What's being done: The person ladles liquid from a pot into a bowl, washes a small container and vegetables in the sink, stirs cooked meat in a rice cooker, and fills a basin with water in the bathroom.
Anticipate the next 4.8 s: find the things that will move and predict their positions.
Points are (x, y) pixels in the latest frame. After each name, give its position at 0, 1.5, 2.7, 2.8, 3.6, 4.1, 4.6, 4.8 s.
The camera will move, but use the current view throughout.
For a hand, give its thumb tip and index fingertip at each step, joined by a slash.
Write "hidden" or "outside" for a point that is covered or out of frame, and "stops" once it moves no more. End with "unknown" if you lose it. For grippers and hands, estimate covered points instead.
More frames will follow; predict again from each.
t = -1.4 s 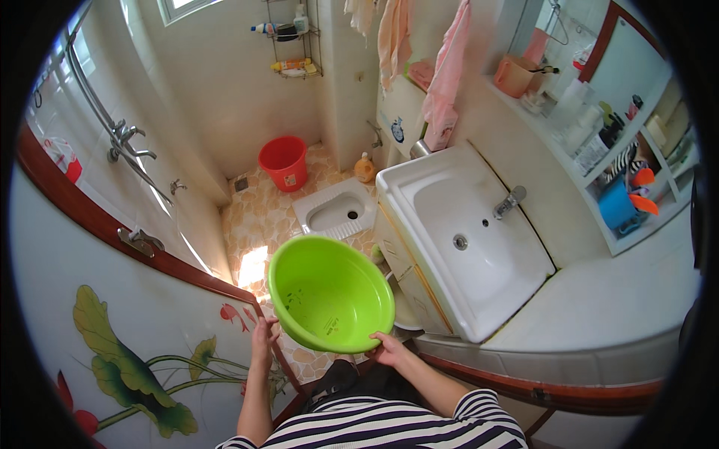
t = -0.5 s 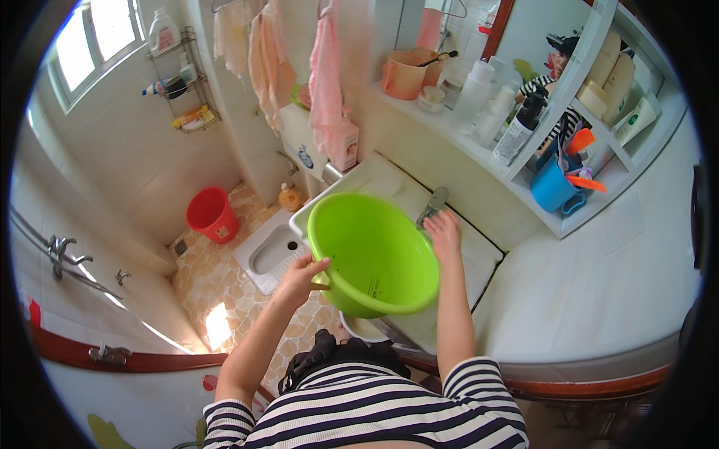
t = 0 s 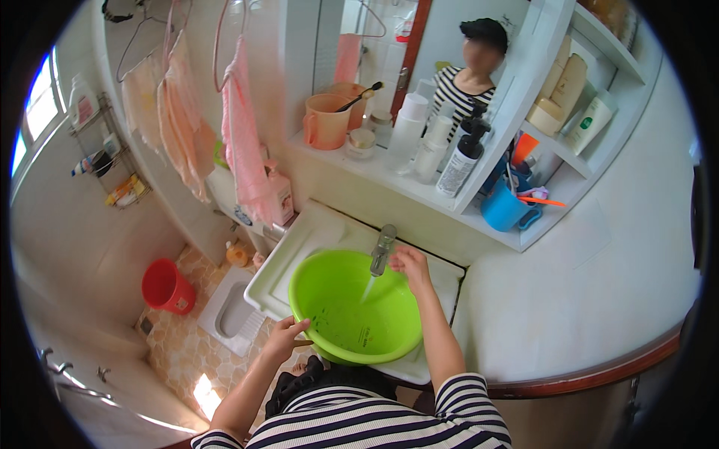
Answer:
green plastic basin: (356, 306) (362, 304) (343, 306) (339, 305) (332, 298) (305, 298) (228, 324) (211, 342)
left hand: (305, 321)/(311, 321) (318, 312)/(322, 311) (293, 314)/(293, 301) (290, 314)/(291, 302) (285, 308)/(289, 305) (259, 323)/(265, 318) (200, 377)/(204, 370) (196, 395)/(201, 389)
right hand: (400, 253)/(397, 249) (372, 326)/(374, 322) (348, 275)/(349, 260) (364, 304)/(360, 292) (388, 280)/(389, 270) (386, 281)/(392, 266) (284, 308)/(285, 294) (238, 308)/(240, 297)

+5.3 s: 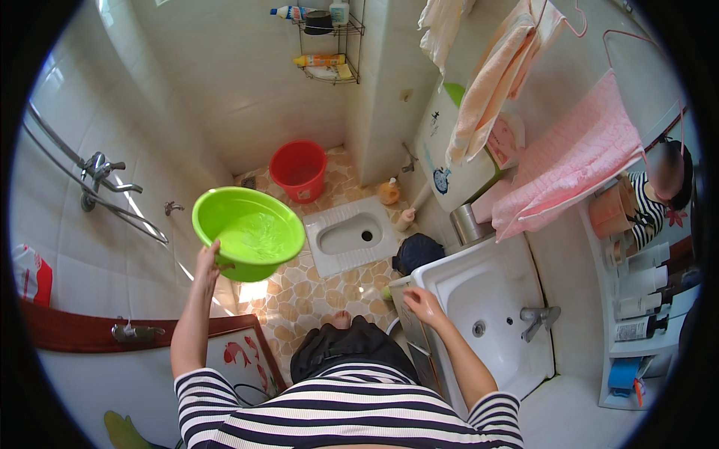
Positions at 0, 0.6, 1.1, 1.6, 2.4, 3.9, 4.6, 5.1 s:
green plastic basin: (248, 231) (242, 119) (253, 88) (311, 199) (495, 336) (491, 349) (497, 357) (501, 331)
chrome sink faucet lever: (543, 314) (543, 314) (543, 314) (543, 314) (550, 313) (565, 326) stops
left hand: (216, 239)/(219, 238) (239, 116)/(234, 121) (255, 103)/(250, 104) (234, 189)/(245, 194) (465, 305)/(463, 305) (457, 331)/(459, 327) (469, 342)/(471, 331) (473, 315)/(471, 315)
right hand: (406, 300)/(405, 294) (463, 346)/(461, 342) (463, 354)/(461, 350) (498, 341)/(496, 336) (560, 318)/(555, 315) (456, 304)/(466, 288) (462, 298)/(457, 296) (500, 346)/(509, 336)

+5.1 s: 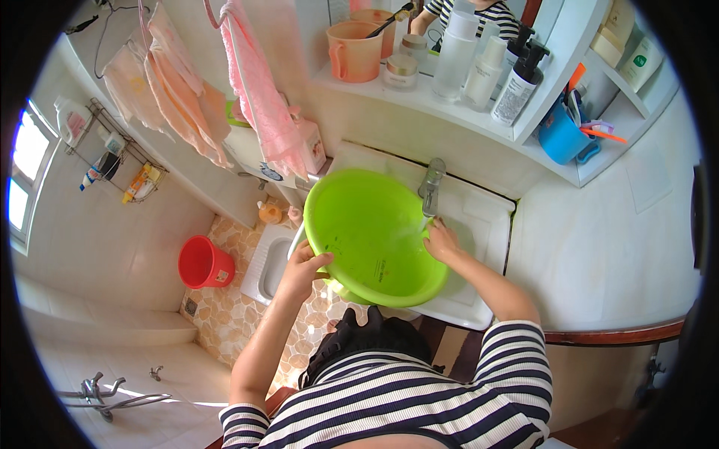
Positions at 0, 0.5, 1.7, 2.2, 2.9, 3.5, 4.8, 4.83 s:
green plastic basin: (376, 238) (356, 251) (275, 279) (229, 331) (118, 297) (81, 254) (195, 289) (194, 291)
left hand: (329, 255)/(334, 255) (308, 273)/(314, 267) (237, 335)/(243, 325) (221, 380)/(223, 373) (123, 302)/(125, 309) (100, 274)/(98, 276) (161, 320)/(161, 320) (165, 321)/(163, 322)
right hand: (427, 236)/(427, 222) (416, 212)/(416, 202) (339, 264)/(339, 225) (275, 288)/(267, 272) (402, 271)/(397, 267) (408, 282)/(403, 279) (441, 322)/(438, 316) (444, 326)/(442, 320)

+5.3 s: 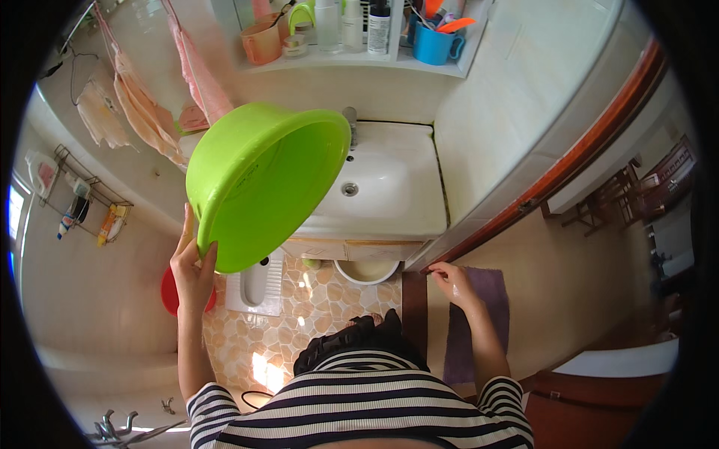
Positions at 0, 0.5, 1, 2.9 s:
green plastic basin: (264, 183) (400, 255) (488, 325) (520, 334)
left hand: (210, 245)/(210, 240) (321, 255)/(330, 258) (344, 131)/(349, 132) (324, 207)/(342, 195)
right hand: (435, 274)/(433, 268) (455, 302)/(449, 296) (498, 377)/(500, 376) (498, 368)/(499, 370)

